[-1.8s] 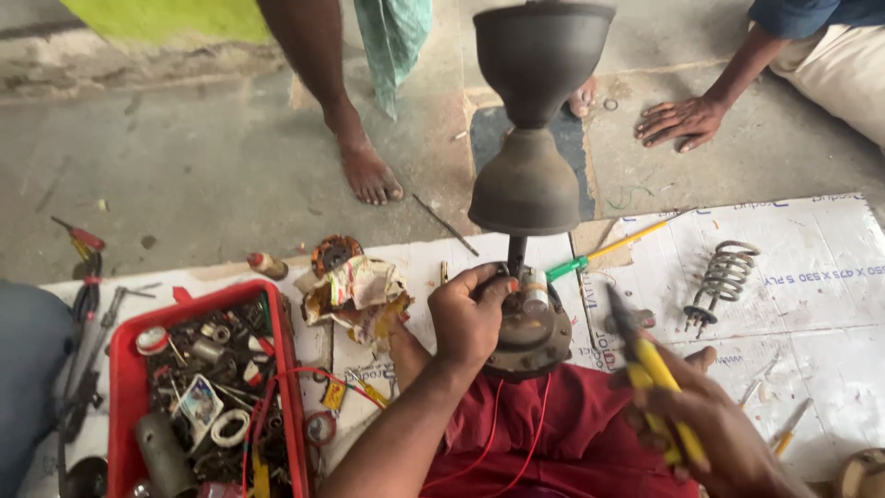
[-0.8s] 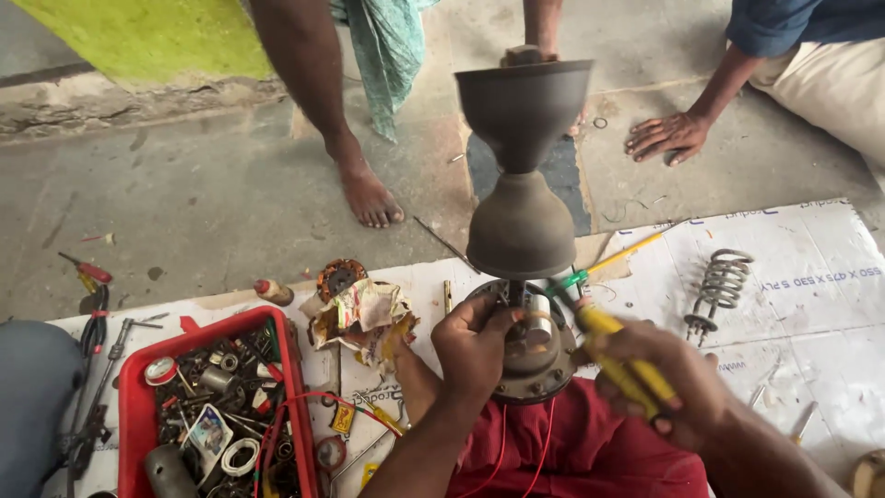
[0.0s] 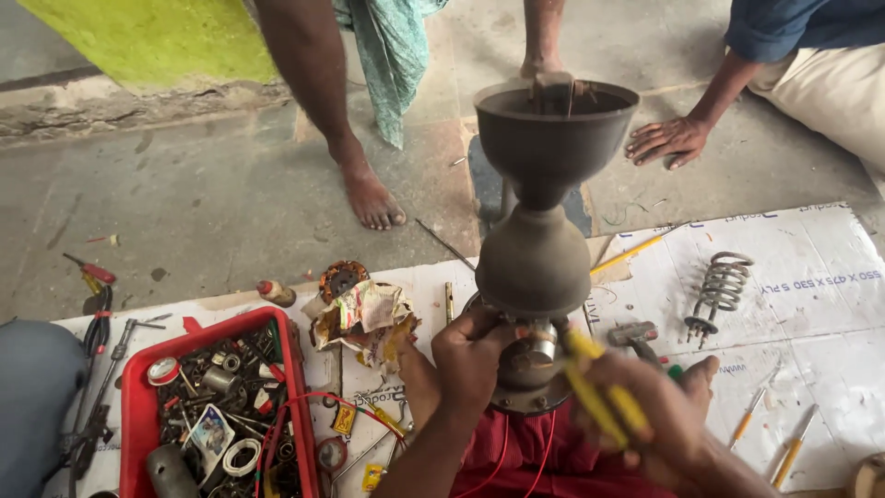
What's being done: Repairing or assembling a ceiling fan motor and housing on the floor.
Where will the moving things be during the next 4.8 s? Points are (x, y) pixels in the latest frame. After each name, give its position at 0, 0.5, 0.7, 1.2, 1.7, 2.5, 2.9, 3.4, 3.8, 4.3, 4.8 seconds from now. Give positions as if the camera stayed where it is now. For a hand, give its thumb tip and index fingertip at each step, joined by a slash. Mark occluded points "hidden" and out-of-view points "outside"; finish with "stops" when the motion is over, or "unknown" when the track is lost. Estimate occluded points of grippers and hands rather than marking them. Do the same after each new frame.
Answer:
dark ceiling fan motor with downrod and canopies: (534, 266) (528, 278) (525, 225) (533, 190) (529, 196) (530, 207) (527, 206) (527, 202) (526, 202) (542, 201) (557, 214)
yellow-handled pliers: (597, 385) (565, 369) (561, 319) (624, 310) (626, 485) stops
left hand: (518, 325)/(515, 311) (507, 322)/(505, 308) (510, 296)/(508, 278) (524, 264)/(506, 253) (537, 275)/(514, 267) (517, 276)/(517, 258) (527, 273)/(526, 265) (525, 266)/(522, 267) (527, 265)/(529, 270) (537, 260)/(534, 276) (543, 271)/(550, 278)
right hand: (593, 349)/(574, 368) (562, 342)/(544, 350) (564, 302)/(535, 309) (626, 313)/(603, 298) (675, 411)/(663, 394) (536, 274)/(518, 260) (540, 272)/(520, 262) (536, 272)/(518, 261) (539, 273)/(525, 258) (546, 271)/(535, 258) (553, 292)/(541, 271)

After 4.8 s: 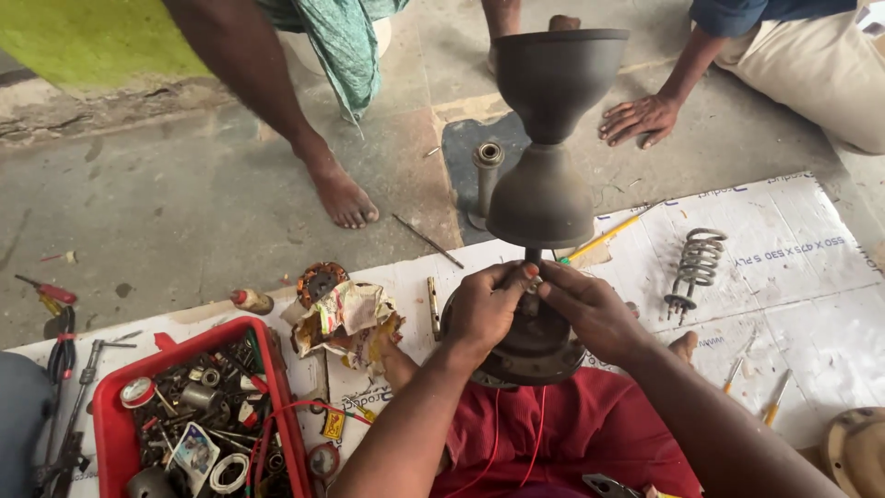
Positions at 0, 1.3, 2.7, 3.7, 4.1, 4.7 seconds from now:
dark ceiling fan motor with downrod and canopies: (541, 208) (552, 219) (530, 215) (515, 220) (531, 226) (503, 221)
left hand: (531, 268)/(537, 273) (536, 293)/(537, 283) (544, 298)/(531, 272) (528, 288)/(533, 288) (530, 287)/(519, 282) (514, 280)/(518, 283)
right hand: (542, 288)/(528, 266) (557, 296)/(542, 277) (546, 301)/(557, 279) (543, 303)/(540, 280) (558, 300)/(547, 286) (527, 290)/(516, 276)

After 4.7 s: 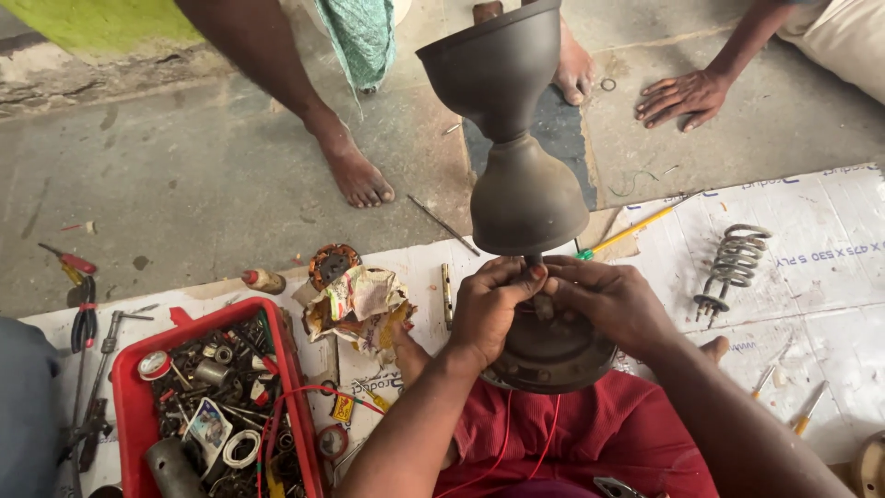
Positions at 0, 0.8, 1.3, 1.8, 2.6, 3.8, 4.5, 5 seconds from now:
dark ceiling fan motor with downrod and canopies: (528, 208) (527, 210) (528, 212) (532, 212) (541, 198) (548, 193) (548, 199) (553, 210)
left hand: (537, 272)/(541, 275) (533, 276)/(541, 270) (532, 275)/(538, 270) (532, 278)/(539, 271) (533, 282)/(523, 265) (524, 281)/(523, 266) (525, 286)/(525, 271) (523, 291)/(524, 277)
right hand: (551, 284)/(539, 267) (549, 286)/(536, 266) (547, 286)/(537, 268) (553, 284)/(533, 271) (569, 266)/(551, 261) (568, 260)/(550, 261) (562, 267)/(547, 266) (562, 279)/(552, 278)

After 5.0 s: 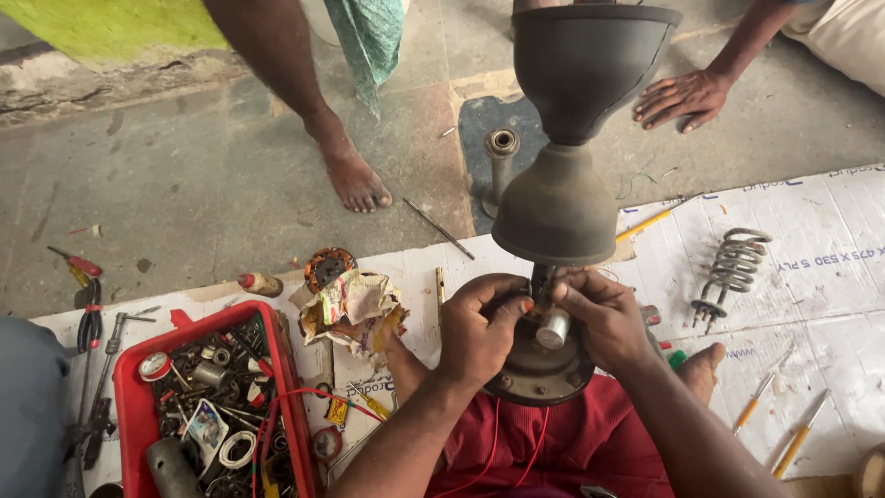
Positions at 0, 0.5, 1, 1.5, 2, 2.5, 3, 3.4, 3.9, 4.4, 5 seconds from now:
dark ceiling fan motor with downrod and canopies: (556, 216) (550, 212) (551, 217) (544, 211) (541, 211) (543, 214) (539, 216) (539, 212) (538, 216) (533, 214) (526, 206)
right hand: (565, 286)/(556, 284) (562, 279)/(551, 279) (564, 288)/(555, 284) (556, 282)/(552, 291) (556, 279)/(550, 282) (553, 290)/(545, 283) (551, 281)/(540, 284) (553, 284)/(547, 286) (555, 290)/(552, 281) (548, 293)/(544, 283) (542, 291)/(533, 283)

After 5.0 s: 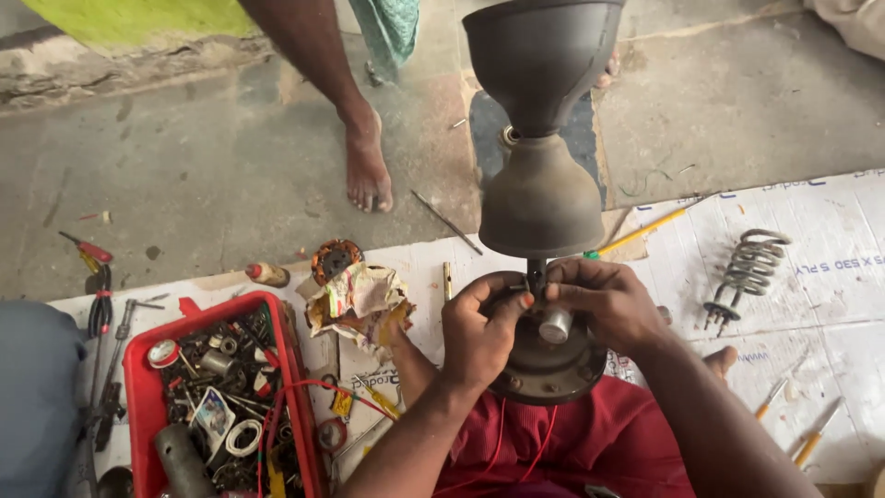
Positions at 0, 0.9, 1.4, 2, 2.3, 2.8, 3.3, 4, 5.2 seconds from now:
dark ceiling fan motor with downrod and canopies: (541, 208) (542, 210) (539, 218) (526, 202) (544, 215) (548, 215) (525, 235) (538, 229) (536, 218)
left hand: (524, 299)/(523, 286) (527, 297)/(522, 283) (531, 302)/(527, 287) (526, 297)/(520, 279) (535, 296)/(527, 281) (572, 327)/(563, 295) (576, 320)/(555, 313) (590, 313)/(565, 305) (574, 304)/(559, 304)
right hand: (555, 294)/(546, 286) (558, 293)/(550, 289) (557, 292)/(555, 296) (547, 286)/(550, 277) (532, 264)/(547, 264) (561, 271)/(557, 268) (650, 306)/(661, 296) (640, 297)/(641, 276) (580, 283)/(599, 303)

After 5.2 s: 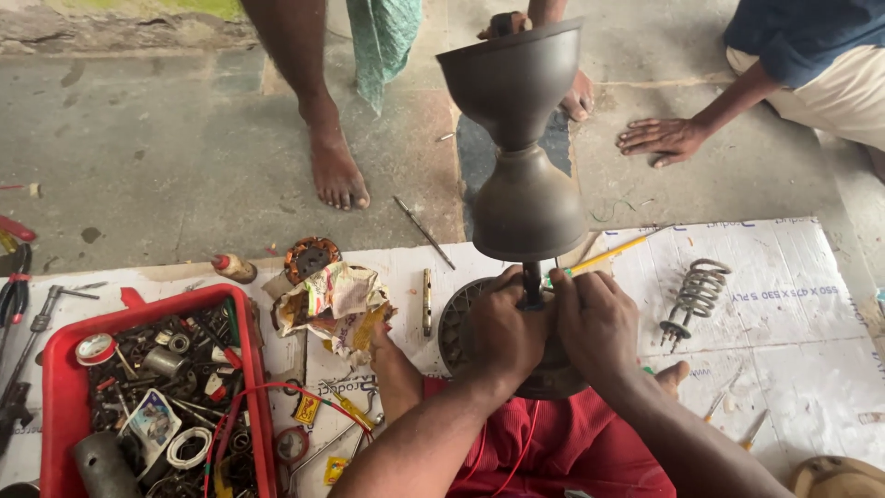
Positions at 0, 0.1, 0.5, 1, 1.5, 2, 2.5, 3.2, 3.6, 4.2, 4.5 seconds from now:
right hand: (561, 280)/(575, 300) (563, 278)/(576, 294) (562, 282)/(574, 287) (550, 279)/(565, 282) (551, 283)/(567, 285) (557, 271)/(571, 284) (558, 274)/(572, 280) (565, 278)/(585, 265) (550, 289)/(563, 281) stops

